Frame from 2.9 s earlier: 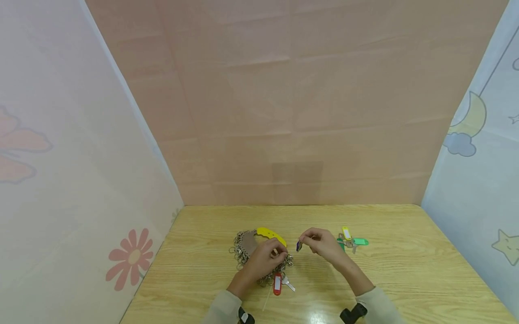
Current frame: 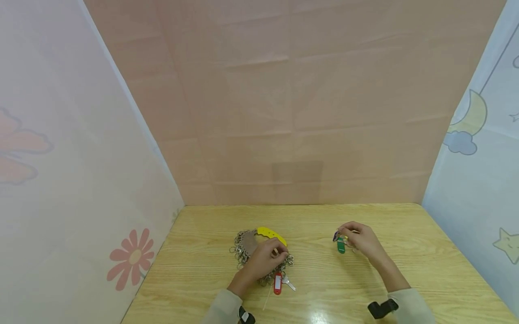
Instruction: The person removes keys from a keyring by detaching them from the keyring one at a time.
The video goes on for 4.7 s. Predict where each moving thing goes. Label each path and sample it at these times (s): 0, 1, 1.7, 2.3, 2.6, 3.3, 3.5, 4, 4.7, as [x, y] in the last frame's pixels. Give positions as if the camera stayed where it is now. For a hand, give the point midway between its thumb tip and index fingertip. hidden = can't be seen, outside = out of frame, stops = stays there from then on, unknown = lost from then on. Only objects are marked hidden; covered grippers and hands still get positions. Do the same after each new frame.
key with blue tag: [336, 237] [347, 240] [350, 240] [355, 245] stops
right hand: [345, 231] [357, 237] [364, 239] [370, 243] [371, 243] [371, 242] [366, 241] [334, 251] [300, 275]

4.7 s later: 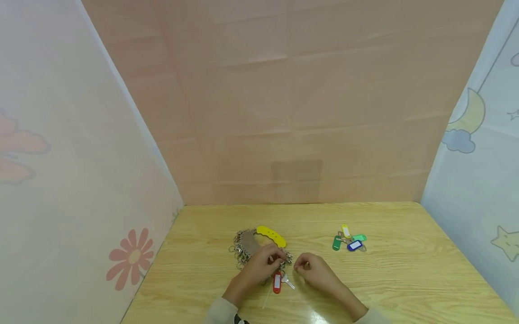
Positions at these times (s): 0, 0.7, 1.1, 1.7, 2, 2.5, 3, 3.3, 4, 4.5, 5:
key with red tag: [278, 282] [279, 283] [280, 281] [279, 279] [280, 279] [280, 278] [283, 271] [283, 266] [281, 263] [288, 272] [284, 274]
left hand: [289, 264] [287, 276] [290, 273] [289, 274] [290, 273] [290, 273] [291, 273] [290, 273] [291, 266] stops
right hand: [299, 274] [292, 277] [288, 280] [290, 279] [292, 279] [291, 281] [291, 274] [291, 272] [292, 267] stops

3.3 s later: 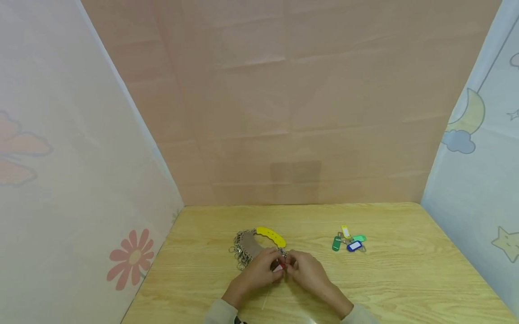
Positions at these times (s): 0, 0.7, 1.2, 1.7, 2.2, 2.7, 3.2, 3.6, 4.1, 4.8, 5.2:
key with red tag: [282, 266] [281, 264] [287, 273] [283, 275] [286, 274] [288, 273] [288, 268] [287, 267] [289, 275] stops

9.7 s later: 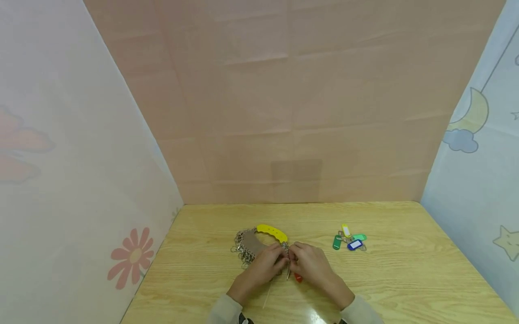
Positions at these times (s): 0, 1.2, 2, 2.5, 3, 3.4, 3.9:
key with red tag: [297, 275] [294, 273] [292, 271] [292, 272] [287, 274] stops

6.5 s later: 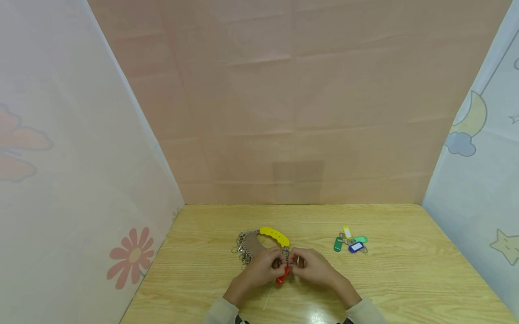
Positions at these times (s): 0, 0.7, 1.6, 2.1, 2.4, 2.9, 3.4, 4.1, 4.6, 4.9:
key with red tag: [283, 275] [283, 273] [285, 274] [284, 271] [285, 273] [283, 271] [285, 271] [290, 281] [295, 280] [299, 279]

